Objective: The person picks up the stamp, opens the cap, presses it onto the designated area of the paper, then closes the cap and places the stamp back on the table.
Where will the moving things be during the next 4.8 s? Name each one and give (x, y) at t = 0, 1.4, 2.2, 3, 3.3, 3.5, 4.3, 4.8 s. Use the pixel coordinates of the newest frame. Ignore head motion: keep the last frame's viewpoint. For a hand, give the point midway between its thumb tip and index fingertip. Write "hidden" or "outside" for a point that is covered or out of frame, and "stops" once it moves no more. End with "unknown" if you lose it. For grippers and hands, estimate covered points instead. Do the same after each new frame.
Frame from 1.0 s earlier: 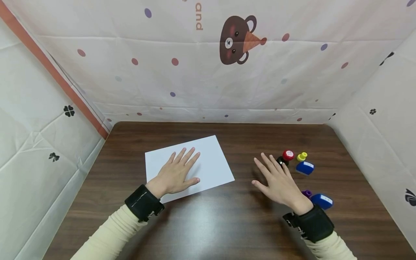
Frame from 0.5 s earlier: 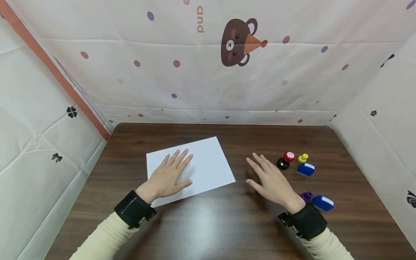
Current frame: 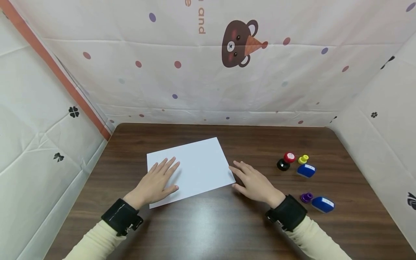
white paper sheet: (190, 170) (193, 167) (210, 168) (224, 171) (228, 172) (229, 173) stops
left hand: (178, 177) (176, 189) (192, 186) unknown
right hand: (233, 178) (221, 185) (239, 188) (254, 193) (257, 195) (259, 196) (262, 198) (278, 194)

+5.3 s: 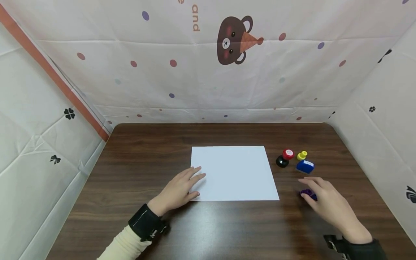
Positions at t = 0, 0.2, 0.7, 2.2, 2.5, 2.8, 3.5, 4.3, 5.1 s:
blue rectangular stamp: (322, 199) (322, 199) (321, 199) (295, 168) (282, 160) (271, 154) (242, 153) (229, 155) (225, 158)
clear stamp cap: hidden hidden hidden (287, 168) (274, 160) (262, 154) (234, 153) (220, 154) (216, 157)
left hand: (203, 186) (200, 186) (198, 185) (199, 178) (203, 175) (207, 168) (219, 155) (223, 154) (220, 157)
right hand: (305, 191) (314, 194) (322, 199) (299, 170) (286, 160) (274, 154) (246, 152) (231, 154) (228, 156)

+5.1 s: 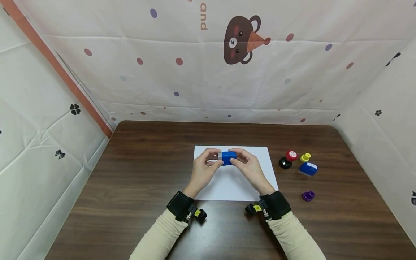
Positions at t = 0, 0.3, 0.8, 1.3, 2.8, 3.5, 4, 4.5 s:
blue rectangular stamp: (229, 157) (230, 156) (237, 155) (225, 150) (202, 150) stops
clear stamp cap: (220, 157) (216, 155) (200, 154) (183, 157) (175, 165) (177, 166) (178, 166) (180, 166)
left hand: (223, 157) (218, 156) (201, 155) (184, 159) (177, 167) (178, 167) (179, 167) (182, 168)
right hand: (232, 156) (235, 154) (240, 153) (227, 147) (201, 149) stops

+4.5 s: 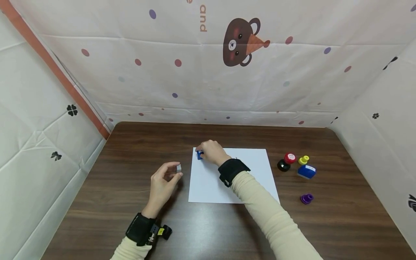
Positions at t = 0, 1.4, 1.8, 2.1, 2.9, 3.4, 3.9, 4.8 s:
blue rectangular stamp: (200, 155) (200, 155) (200, 155) (200, 155) (200, 154) (205, 145) (216, 154) (226, 164)
clear stamp cap: (179, 168) (177, 168) (177, 168) (177, 168) (179, 169) (182, 168) (197, 169) (215, 162)
left hand: (180, 170) (179, 170) (178, 170) (178, 169) (180, 170) (184, 170) (199, 171) (218, 163)
right hand: (199, 153) (199, 153) (199, 153) (198, 153) (198, 152) (204, 145) (219, 152) (229, 162)

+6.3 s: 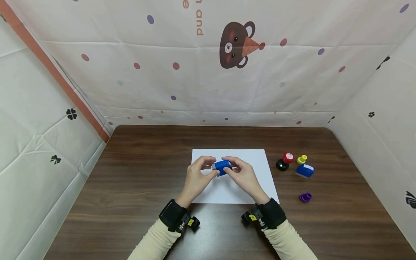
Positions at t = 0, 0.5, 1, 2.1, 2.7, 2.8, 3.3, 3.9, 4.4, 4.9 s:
blue rectangular stamp: (223, 167) (221, 168) (218, 169) (158, 150) (151, 147) stops
left hand: (219, 166) (220, 168) (218, 170) (154, 151) (146, 148) (147, 148) (146, 147) (144, 150) (152, 157) (160, 160)
right hand: (225, 165) (222, 166) (220, 166) (255, 178) (275, 182) (276, 182) (285, 182) (302, 188) (307, 195) (308, 199)

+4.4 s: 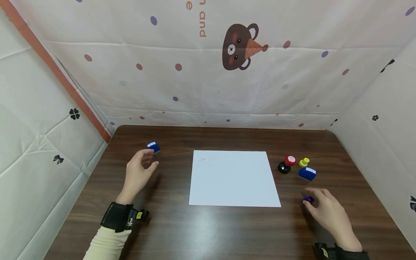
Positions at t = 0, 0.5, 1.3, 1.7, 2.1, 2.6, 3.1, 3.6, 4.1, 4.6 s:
purple round stamp: (308, 200) (308, 200) (280, 175) (257, 164) (244, 155) (229, 158) (222, 161) (221, 164) stops
purple stamp cap: hidden hidden (275, 175) (251, 164) (239, 155) (224, 158) (216, 161) (216, 165) stops
left hand: (154, 158) (162, 161) (176, 163) (188, 160) (201, 161) (213, 162) (220, 163) (219, 166) stops
right hand: (309, 198) (310, 202) (283, 178) (260, 165) (247, 157) (231, 159) (224, 162) (222, 165) stops

